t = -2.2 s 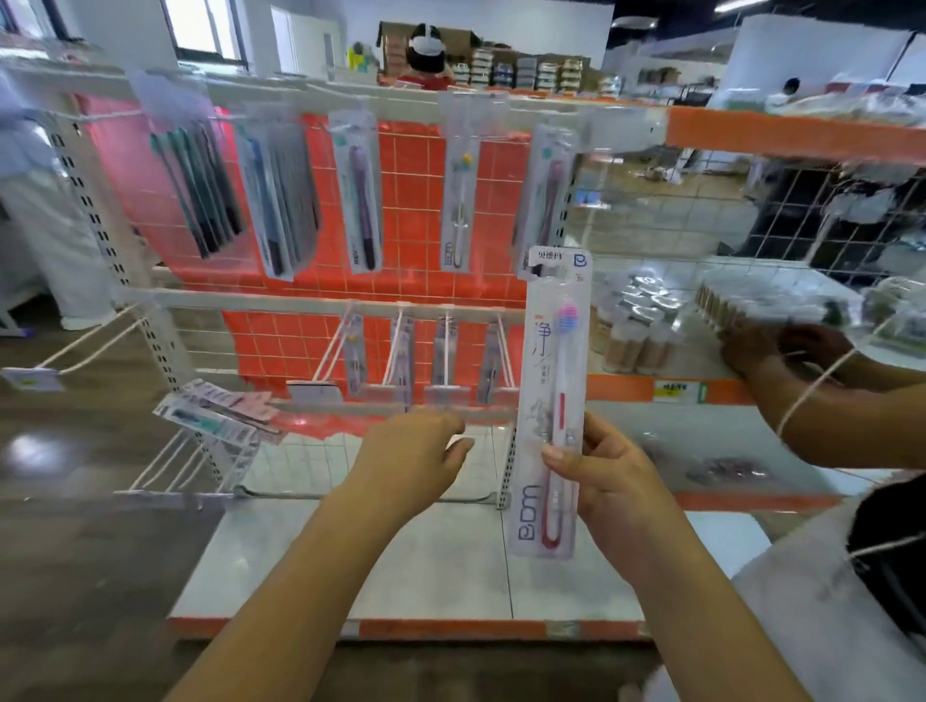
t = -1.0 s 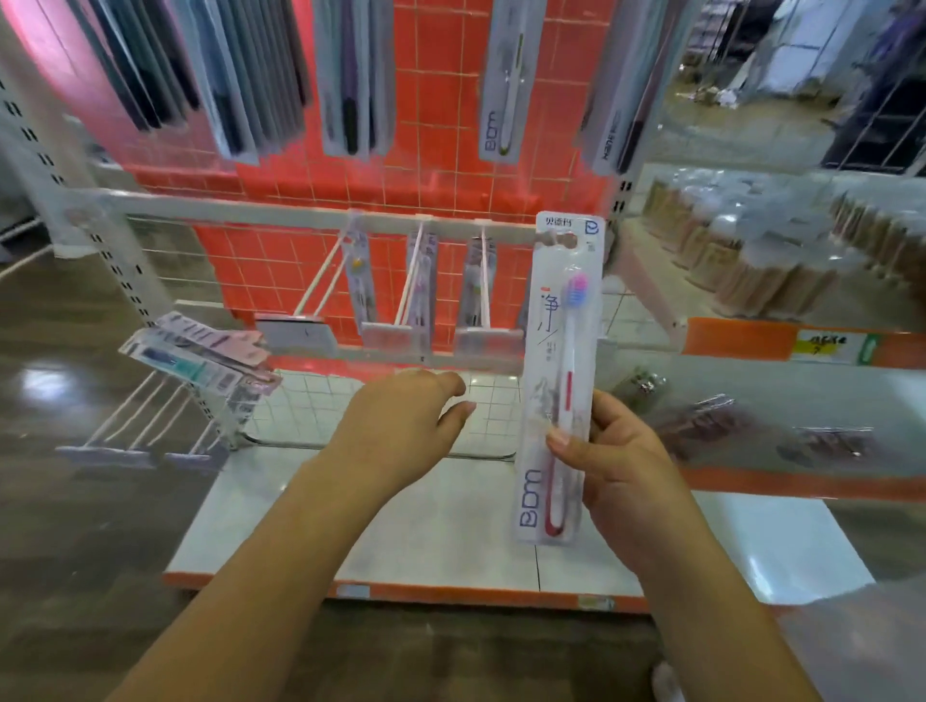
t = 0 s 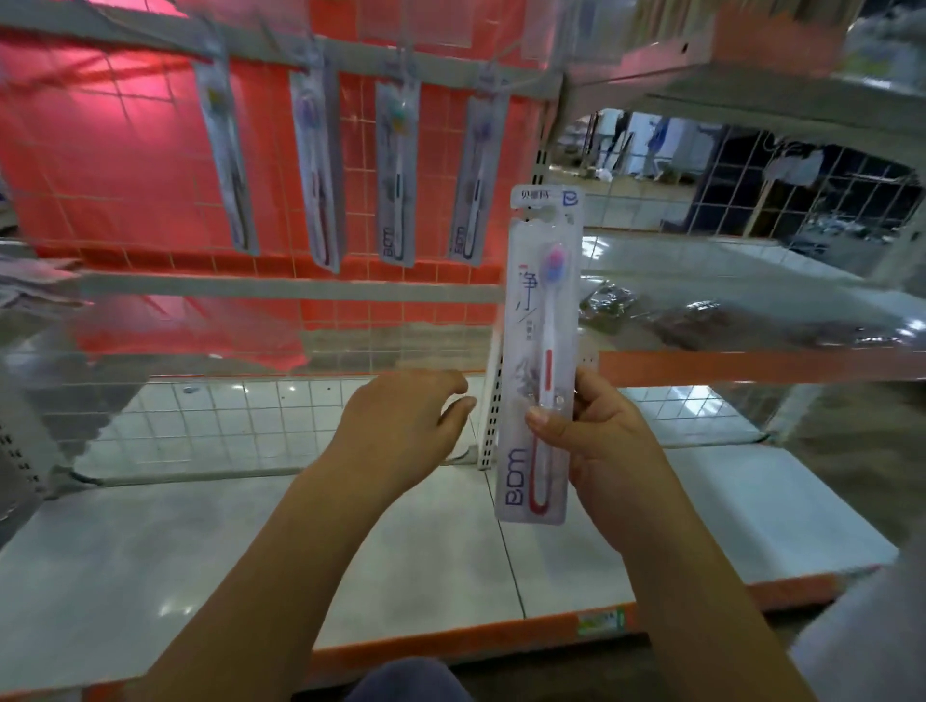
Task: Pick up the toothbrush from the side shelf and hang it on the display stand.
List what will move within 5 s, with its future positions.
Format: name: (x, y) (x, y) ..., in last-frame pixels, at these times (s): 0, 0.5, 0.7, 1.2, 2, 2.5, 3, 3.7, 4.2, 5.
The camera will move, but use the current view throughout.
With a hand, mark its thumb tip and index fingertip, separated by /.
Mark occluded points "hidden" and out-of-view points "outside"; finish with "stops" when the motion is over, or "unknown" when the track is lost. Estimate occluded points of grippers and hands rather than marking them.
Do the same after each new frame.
red-handled toothbrush pack: (540, 355) (551, 358) (524, 350) (417, 352) (385, 232) (332, 195) (330, 179) (320, 186) stops
left hand: (475, 384)/(471, 371) (455, 385)/(452, 369) (427, 390)/(423, 372) (291, 374)/(297, 355) (265, 309)/(272, 297) (238, 305)/(245, 303) (215, 300)/(220, 290) (315, 400)/(313, 371) (277, 443)/(275, 434) unknown
right hand: (523, 416)/(518, 370) (537, 416)/(527, 371) (512, 408)/(500, 361) (395, 406)/(381, 358) (341, 263)/(367, 192) (306, 240)/(318, 154) (309, 208)/(339, 149) (355, 377)/(355, 333) (360, 450)/(365, 439) outside

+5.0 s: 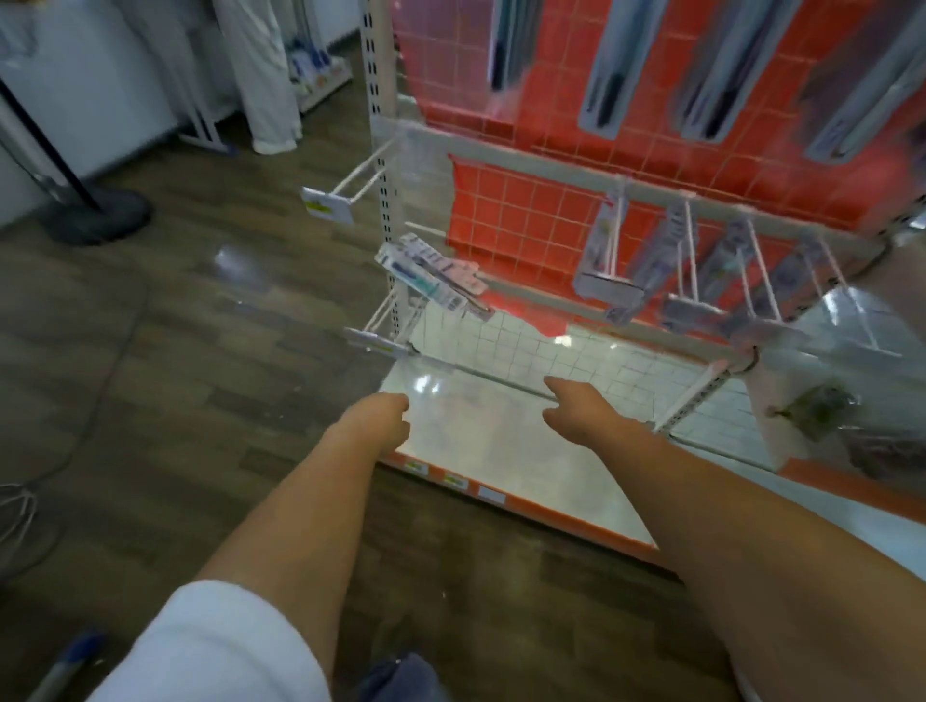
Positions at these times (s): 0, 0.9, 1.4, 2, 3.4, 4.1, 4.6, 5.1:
blue and teal toothbrush twin pack: (420, 279) (420, 279) (420, 279) (424, 283) (414, 302) (411, 297) (422, 255) (470, 175)
gold-handled toothbrush pack with yellow-green bristles: hidden (461, 298) (461, 298) (475, 309) (458, 314) (475, 309) (502, 275) (561, 199)
left hand: (402, 419)/(402, 403) (371, 315)/(377, 314) (398, 300)/(397, 312) (432, 299)/(437, 309) (437, 319)/(433, 315) (419, 336)/(420, 324) (417, 319)/(419, 303) (459, 262)/(461, 238)
right hand: (551, 407)/(547, 371) (460, 299)/(454, 289) (458, 293)/(455, 290) (472, 318)/(482, 281) (464, 333)/(473, 283) (457, 349)/(468, 329) (457, 334)/(481, 313) (497, 272)/(538, 234)

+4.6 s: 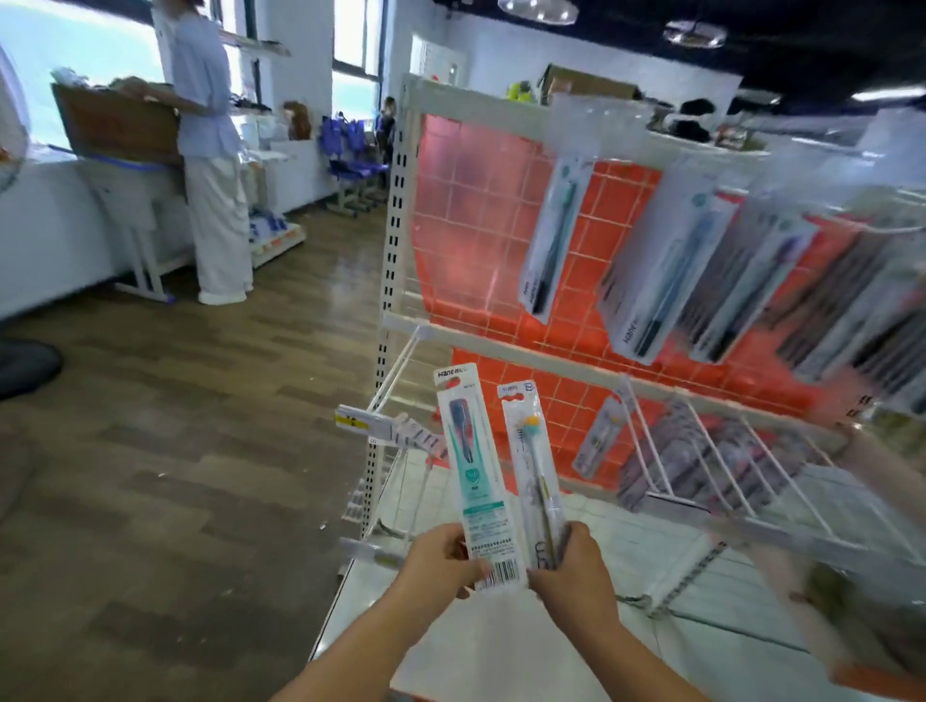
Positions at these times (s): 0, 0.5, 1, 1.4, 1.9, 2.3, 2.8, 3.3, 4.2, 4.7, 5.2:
blue and teal toothbrush twin pack: (477, 478) (563, 414) (591, 414) (649, 457) (651, 418) (646, 407) (661, 397) (688, 413) (684, 299) (690, 290) (666, 266)
gold-handled toothbrush pack with yellow-green bristles: (532, 475) (600, 410) (608, 387) (620, 378) (642, 385) (659, 385) (688, 396) (699, 413) (707, 373) (710, 387) (711, 398)
left hand: (488, 566)/(491, 546) (569, 521)/(569, 493) (617, 513)/(609, 480) (641, 518)/(672, 492) (657, 504)/(640, 472) (663, 496)/(631, 439) (671, 474)/(652, 422) (708, 493)/(675, 441) (706, 369)/(675, 330) (697, 368)/(665, 320) (656, 344)/(631, 293)
right hand: (527, 576)/(551, 546) (596, 519)/(634, 477) (614, 488)/(658, 443) (635, 485)/(692, 435) (651, 480)/(693, 427) (668, 476)/(719, 430) (713, 488)/(764, 443) (737, 515)/(794, 472) (723, 455)/(770, 410) (723, 465)/(768, 422) (722, 468)/(763, 429)

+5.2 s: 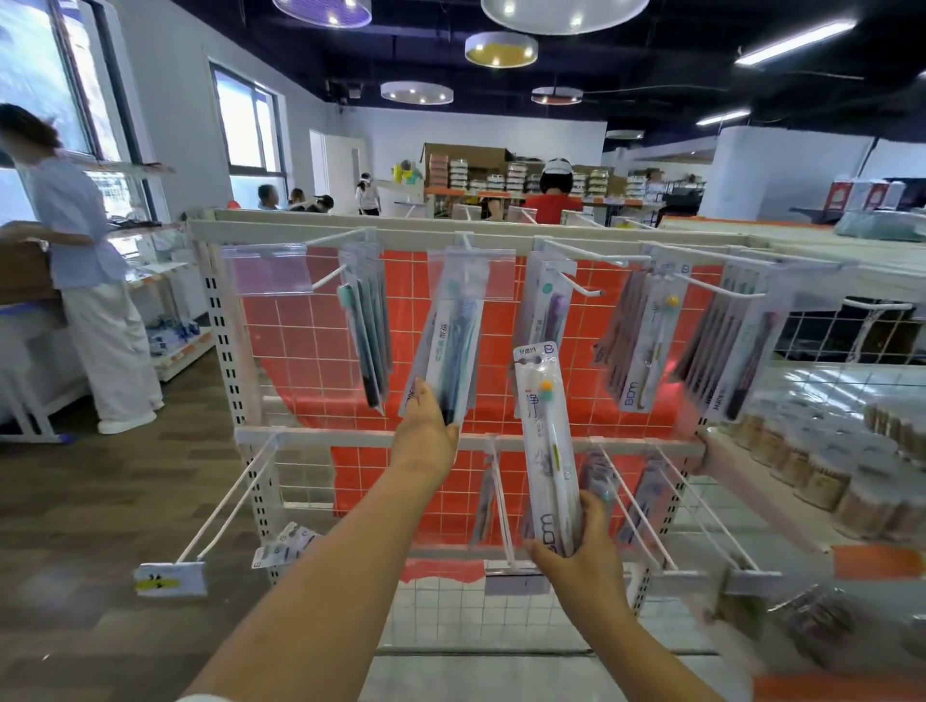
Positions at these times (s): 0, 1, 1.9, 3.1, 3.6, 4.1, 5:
gold-handled toothbrush pack with yellow-green bristles: (548, 449) (555, 453) (656, 536) (735, 403) (716, 396) (705, 390) (690, 390)
left hand: (453, 422)/(424, 376) (477, 521)/(475, 517) (563, 632)/(555, 614) (636, 485)/(641, 475) (636, 466)/(643, 449) (607, 467)/(607, 458) (593, 477)/(606, 460)
right hand: (524, 539)/(560, 487) (526, 555)/(571, 497) (642, 652)/(688, 592) (714, 483)/(763, 436) (688, 463)/(732, 418) (668, 455)/(709, 419) (664, 461)/(705, 417)

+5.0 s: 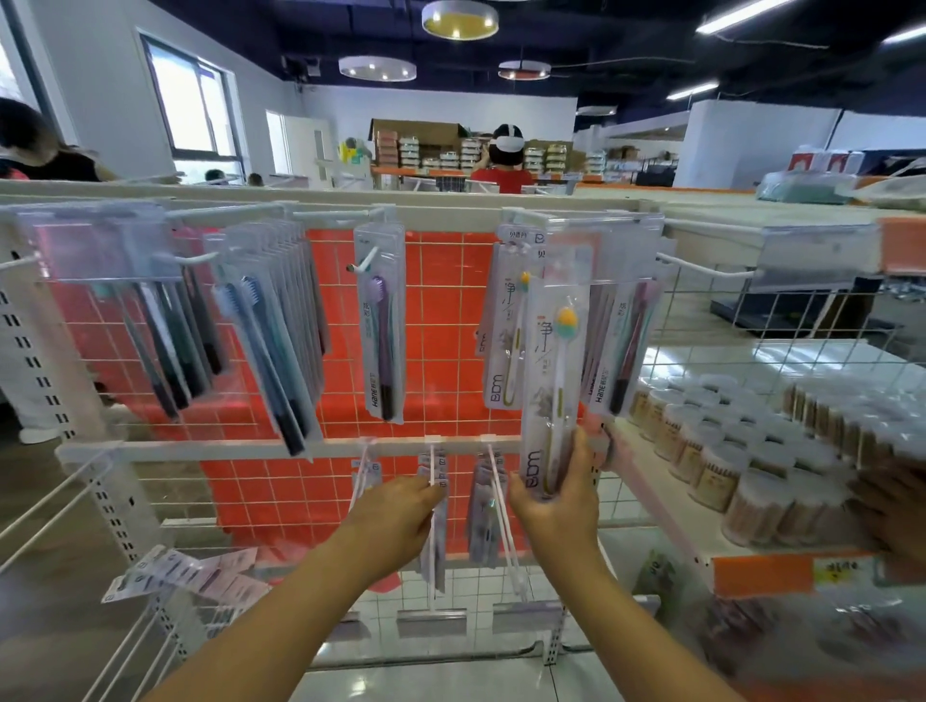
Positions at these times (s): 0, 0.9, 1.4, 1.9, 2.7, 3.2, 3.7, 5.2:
gold-handled toothbrush pack with yellow-green bristles: (556, 384) (529, 331) (516, 334) stops
left hand: (428, 496)/(453, 472) (442, 490)/(453, 483) (438, 494)/(451, 478) (416, 481)/(427, 466) (152, 634)/(170, 610) outside outside outside
right hand: (503, 475)/(553, 419) (506, 417)/(553, 361) (490, 466)/(554, 399) (483, 468)/(490, 421) (294, 597)/(296, 564) outside outside (169, 605)/(183, 561)

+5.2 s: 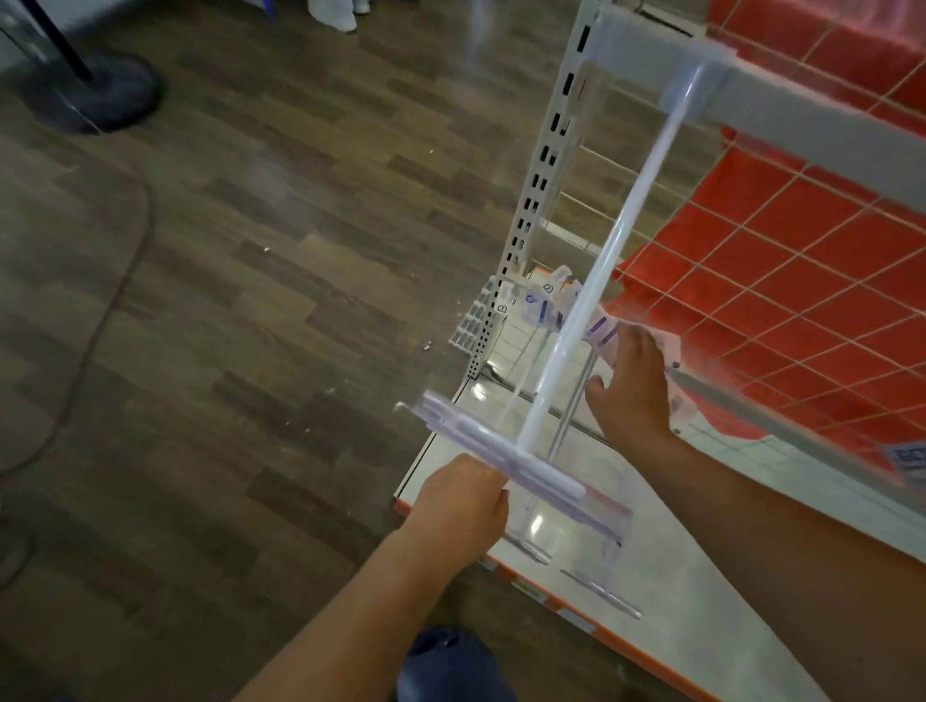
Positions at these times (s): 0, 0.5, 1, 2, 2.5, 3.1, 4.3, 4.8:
navy-handled toothbrush pack with pink-blue bristles: (608, 326) (574, 320) (573, 354) (811, 639) outside hidden hidden hidden
gold-handled toothbrush pack with yellow-green bristles: (596, 330) (556, 335) (564, 359) outside hidden hidden hidden hidden
left hand: (505, 483)/(500, 475) (509, 463)/(509, 453) (495, 461)/(487, 457) outside unknown
right hand: (592, 374)/(616, 321) (590, 353)/(596, 345) (566, 396)/(578, 371) outside unknown

